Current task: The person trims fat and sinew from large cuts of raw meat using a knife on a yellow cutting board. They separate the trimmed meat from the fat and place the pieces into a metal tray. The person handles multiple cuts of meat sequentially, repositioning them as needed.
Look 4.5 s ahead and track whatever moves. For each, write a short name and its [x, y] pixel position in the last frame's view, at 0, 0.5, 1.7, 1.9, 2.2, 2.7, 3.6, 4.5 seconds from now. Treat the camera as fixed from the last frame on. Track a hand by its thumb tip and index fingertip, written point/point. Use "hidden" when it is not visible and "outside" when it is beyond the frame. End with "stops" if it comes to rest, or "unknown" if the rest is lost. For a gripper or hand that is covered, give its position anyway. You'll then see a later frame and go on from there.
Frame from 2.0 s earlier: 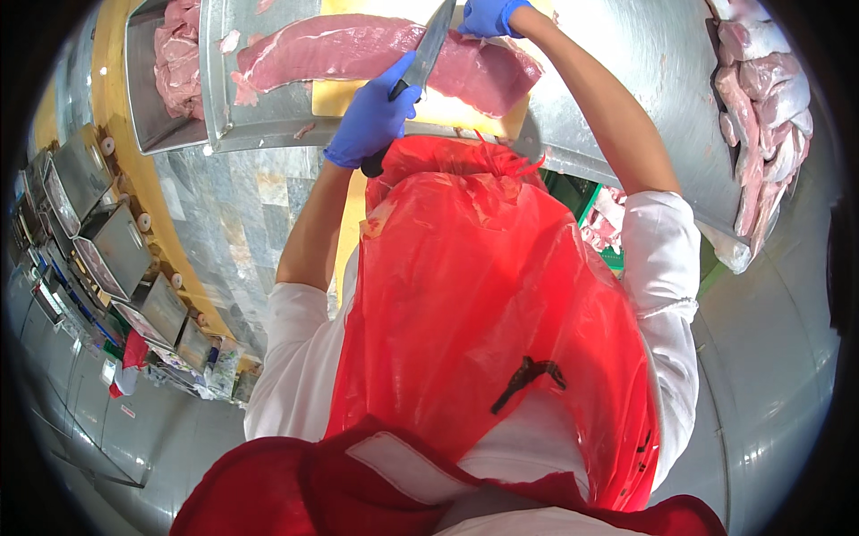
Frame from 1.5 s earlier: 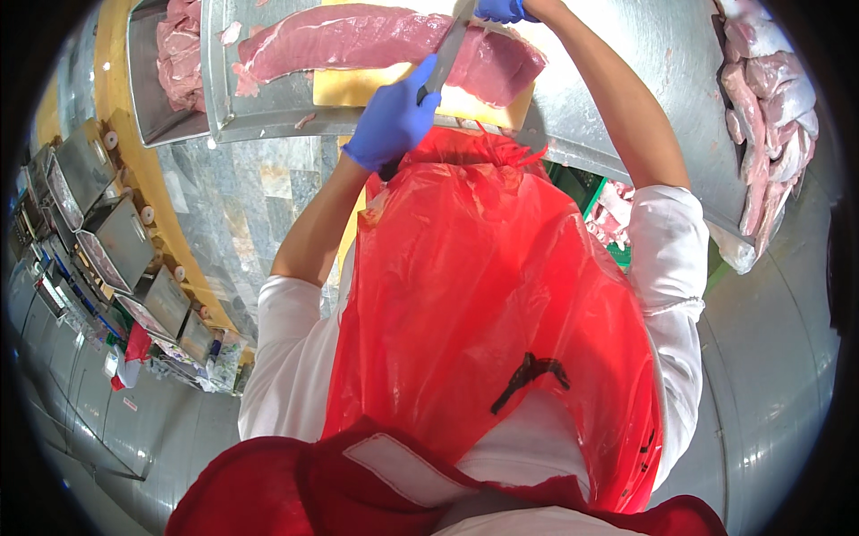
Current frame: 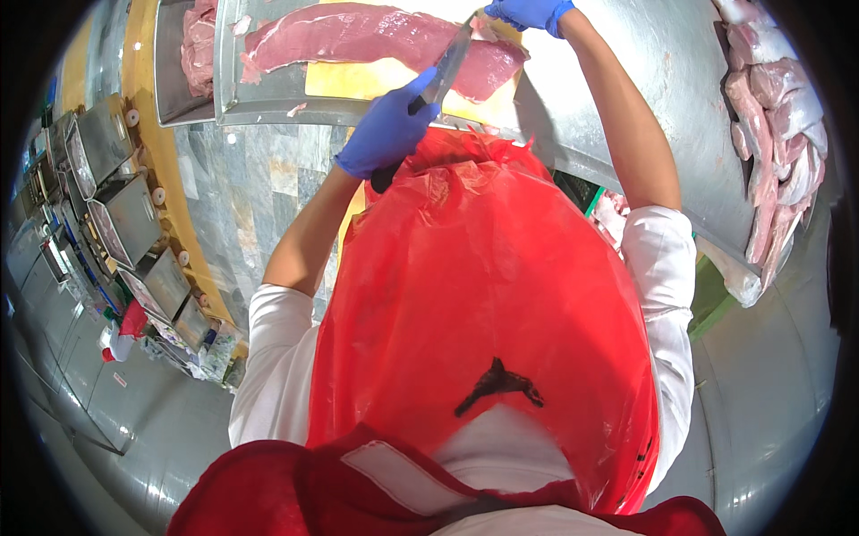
black-handled knife: [440, 78] [476, 66] [454, 62] [455, 74] [463, 75] [457, 86] [442, 82] [337, 23]
left hand: [440, 103]/[438, 72] [479, 89]/[481, 56] [439, 99]/[439, 65] [447, 107]/[442, 76] [456, 111]/[452, 79] [452, 105]/[457, 78] [438, 105]/[438, 72] [334, 55]/[335, 27]
right hand: [489, 10]/[503, 17] [527, 19]/[532, 18] [508, 68]/[526, 43] [491, 67]/[508, 47] [491, 68]/[504, 53] [490, 70]/[505, 54] [505, 37]/[508, 36] [608, 215]/[617, 218]

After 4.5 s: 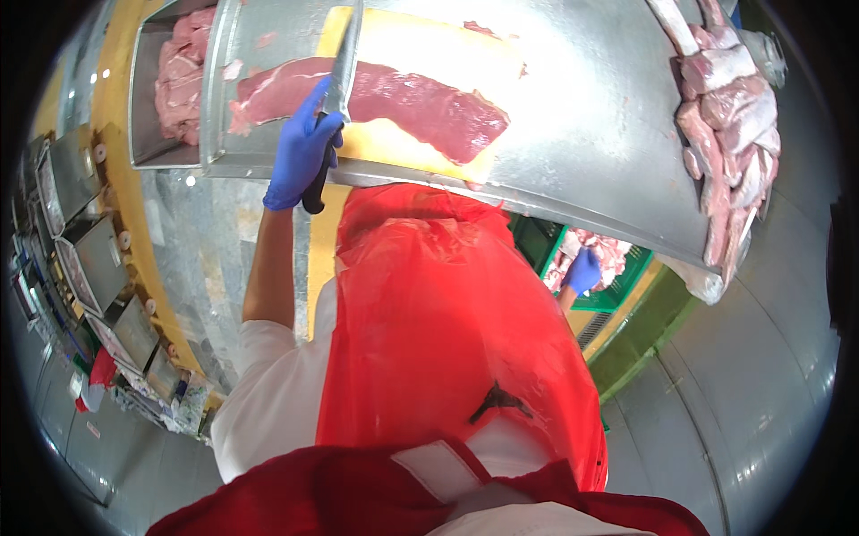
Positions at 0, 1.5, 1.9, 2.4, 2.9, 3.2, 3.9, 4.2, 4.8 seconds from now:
black-handled knife: [340, 83] [307, 219] [258, 213] [222, 247] [228, 247] [226, 238] [375, 97] [399, 115] [408, 130]
trimmed pink pork loin: [376, 94] [376, 94] [376, 94] [266, 78] [147, 114] [171, 94] hidden hidden hidden
short pink pork loin piece: hidden [501, 56] [189, 75] hidden hidden hidden hidden hidden hidden
pork loin with white sinew: hidden hidden hidden hidden hidden hidden [702, 60] [702, 60] [719, 57]
left hand: [338, 116]/[336, 86] [324, 271]/[304, 247] [282, 240]/[253, 227] [256, 260]/[230, 258] [261, 255]/[235, 256] [260, 247]/[232, 248] [362, 144]/[346, 153] [380, 159]/[362, 165] [397, 175]/[383, 186]
right hand: [576, 248]/[584, 248] [492, 30]/[475, 26] [283, 85]/[293, 38] [270, 75]/[267, 71] [127, 113]/[145, 80] [290, 76]/[289, 59] [591, 172]/[590, 177] [647, 114]/[658, 117] [690, 54]/[715, 80]

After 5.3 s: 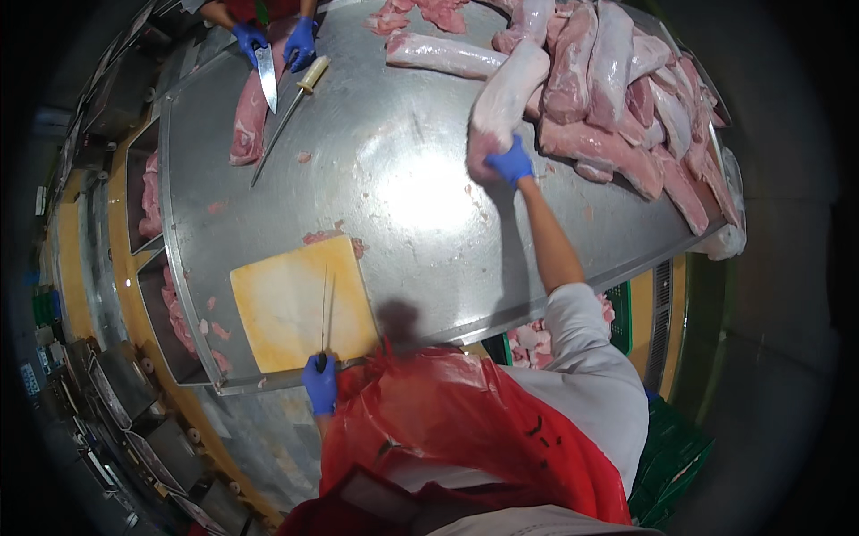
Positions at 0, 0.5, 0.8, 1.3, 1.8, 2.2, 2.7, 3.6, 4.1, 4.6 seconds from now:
black-handled knife: [327, 322] [308, 325] [284, 334] [272, 375] [278, 401] [287, 415] [282, 398] [273, 323] [159, 339] [164, 387]
pork loin with white sinew: [503, 105] [409, 221] [336, 240] [293, 307] [300, 309] stops
honing steel with cream handle: [287, 117] [287, 117] [287, 117] [287, 117] [287, 117] [287, 117] [306, 146] [359, 214] [229, 373] [235, 378]
left hand: [331, 357]/[327, 365] [319, 362]/[317, 370] [307, 370]/[308, 376] [295, 394]/[298, 403] [299, 412]/[303, 422] [310, 428]/[314, 437] [301, 415]/[304, 426] [284, 358]/[280, 358] [190, 356]/[191, 357] [199, 363]/[204, 365]
right hand: [489, 155]/[517, 131] [430, 276]/[425, 256] [360, 244]/[351, 227] [383, 309]/[359, 273] [353, 126]/[348, 108] [318, 147]/[323, 137] [305, 158]/[303, 152] [406, 251]/[416, 249] [323, 413]/[326, 405] [319, 420]/[320, 411]

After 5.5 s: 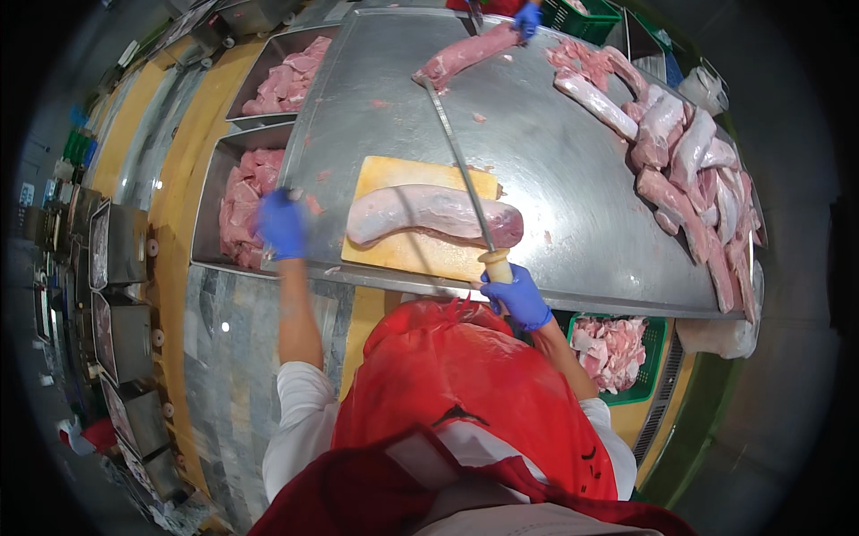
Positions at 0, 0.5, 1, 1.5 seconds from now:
black-handled knife: [290, 196] [336, 172] [276, 224] [323, 310]
honing steel with cream handle: [467, 181] [501, 180] [547, 207] [576, 203]
left hand: [323, 205]/[319, 205] [340, 198]/[333, 200] [300, 234]/[295, 239] [329, 300]/[332, 318]
right hand: [482, 286]/[483, 282] [511, 278]/[512, 273] [550, 269]/[547, 265] [537, 248]/[562, 225]

